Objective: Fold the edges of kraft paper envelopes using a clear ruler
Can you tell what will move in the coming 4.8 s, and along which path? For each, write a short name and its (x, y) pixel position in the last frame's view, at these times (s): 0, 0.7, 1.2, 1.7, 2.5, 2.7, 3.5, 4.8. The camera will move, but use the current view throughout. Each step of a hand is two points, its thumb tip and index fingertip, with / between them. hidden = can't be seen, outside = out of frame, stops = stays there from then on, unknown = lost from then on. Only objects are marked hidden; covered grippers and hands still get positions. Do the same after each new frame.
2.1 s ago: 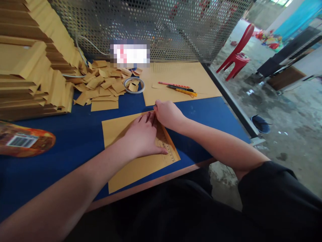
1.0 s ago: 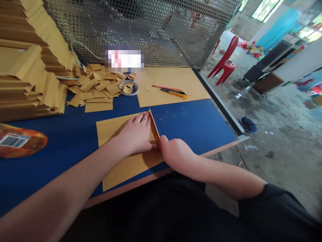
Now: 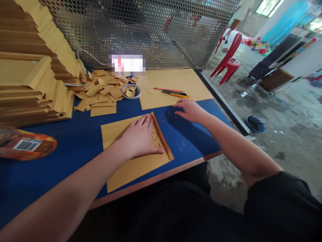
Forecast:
kraft paper envelope: (133, 155) (134, 155) (134, 156) (125, 151) (126, 148) stops
clear ruler: (157, 140) (157, 140) (156, 140) (146, 142) (136, 156) (170, 132) (150, 137) (152, 140)
clear plastic protractor piece: hidden (178, 111) (188, 115) stops
left hand: (165, 151)/(152, 118) (164, 152)/(152, 119) (163, 152)/(152, 119) (143, 152)/(145, 123) (136, 125)/(139, 119) unknown
right hand: (176, 112)/(173, 108) (170, 115)/(165, 111) (164, 141)/(156, 132) (154, 145)/(153, 137) (156, 186)/(152, 182) (176, 156)/(169, 150) (149, 159)/(147, 146) (152, 156)/(151, 150)

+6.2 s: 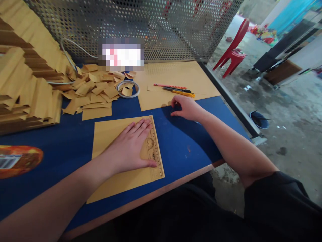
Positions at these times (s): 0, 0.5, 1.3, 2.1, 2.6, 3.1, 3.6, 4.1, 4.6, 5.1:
clear ruler: (152, 146) (152, 146) (153, 146) (153, 145) (153, 145) (153, 144) (153, 144) (149, 144) (146, 144) (139, 146)
small clear plastic shard: (173, 110) (158, 130) (153, 117) (155, 124) (158, 139) (162, 160) (167, 190) (165, 172) (168, 125) (170, 115)
right hand: (172, 114)/(173, 108) (158, 132)/(158, 129) (155, 121)/(156, 112) (156, 126)/(156, 128) (160, 136)/(160, 141) (164, 156)/(166, 163) (169, 190)/(175, 195) (169, 171)/(168, 180) (169, 127)/(168, 126) (161, 141)/(152, 144)

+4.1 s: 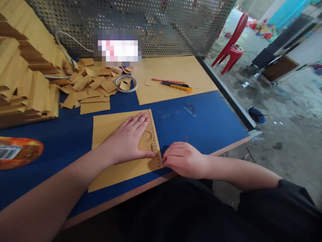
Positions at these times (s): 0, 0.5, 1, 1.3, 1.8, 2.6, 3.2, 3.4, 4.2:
clear ruler: (148, 137) (145, 137) (138, 139) (139, 139) (143, 142) (150, 140) stops
small clear plastic shard: (164, 162) (166, 118) (168, 109) stops
right hand: (167, 161)/(166, 170) (167, 121)/(166, 119) (160, 134)/(151, 137) (162, 143)/(159, 139) (160, 146)/(155, 133) (161, 145)/(152, 137) stops

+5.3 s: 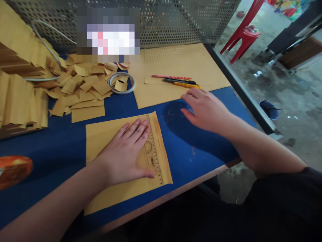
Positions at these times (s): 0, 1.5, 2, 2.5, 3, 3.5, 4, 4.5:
clear plastic protractor piece: hidden (157, 127) (148, 119) (150, 125) (155, 146) (159, 179) (155, 158) (148, 117)
left hand: (157, 174)/(149, 127) (159, 174)/(152, 125) (159, 173)/(153, 128) (159, 175)/(152, 127) (157, 172)/(152, 126) (154, 167)/(152, 125) (154, 165)/(152, 126) (159, 172)/(152, 128)
right hand: (182, 112)/(179, 103) (158, 132)/(164, 131) (151, 123)/(155, 120) (153, 129)/(157, 126) (159, 158)/(161, 151) (164, 200)/(163, 189) (159, 172)/(160, 164) (151, 121)/(151, 119)

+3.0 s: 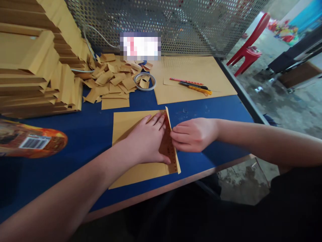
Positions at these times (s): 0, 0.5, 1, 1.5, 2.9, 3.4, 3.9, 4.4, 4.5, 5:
clear ruler: (167, 143) (165, 143) (167, 143) (166, 144) (158, 143) (158, 150) (190, 135) (172, 136) (169, 137) (176, 139)
clear plastic protractor piece: (173, 136) (177, 163) (173, 146) (165, 112) (206, 118) stops
left hand: (169, 162)/(167, 121) (167, 157)/(167, 120) (166, 155)/(166, 120) (172, 162)/(166, 123) (160, 126)/(162, 126) (155, 123)/(164, 125) (153, 122)/(162, 108) (152, 122)/(166, 114) (151, 122)/(167, 118) (155, 126)/(167, 124)
right hand: (174, 147)/(176, 142) (180, 181)/(178, 173) (175, 158)/(175, 152) (168, 115)/(167, 114) (220, 127)/(207, 123) (164, 204)/(156, 190) (201, 159)/(191, 152) (177, 168)/(166, 153) (176, 170)/(165, 155) (182, 171)/(172, 153)

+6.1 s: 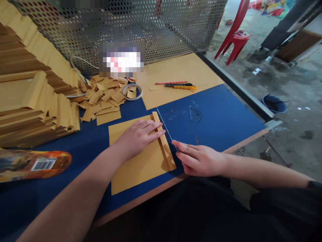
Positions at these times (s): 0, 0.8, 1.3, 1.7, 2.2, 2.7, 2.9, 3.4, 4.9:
clear ruler: (168, 132) (162, 137) (164, 136) (166, 134) (182, 141) (161, 137) (159, 139) (158, 143) (158, 144)
left hand: (150, 134)/(165, 133) (150, 134)/(160, 134) (165, 143)/(160, 131) (164, 144)/(158, 121) (166, 145)/(159, 121) (161, 144)/(153, 117) (158, 144)/(158, 122) (155, 135)/(158, 124) (164, 160)/(159, 125)
right hand: (185, 160)/(177, 157) (175, 165)/(168, 160) (172, 162)/(162, 150) (168, 168)/(159, 135) (193, 170)/(182, 146) (164, 178)/(157, 141) (164, 166)/(156, 142) (161, 163)/(157, 146) (161, 168)/(161, 150)

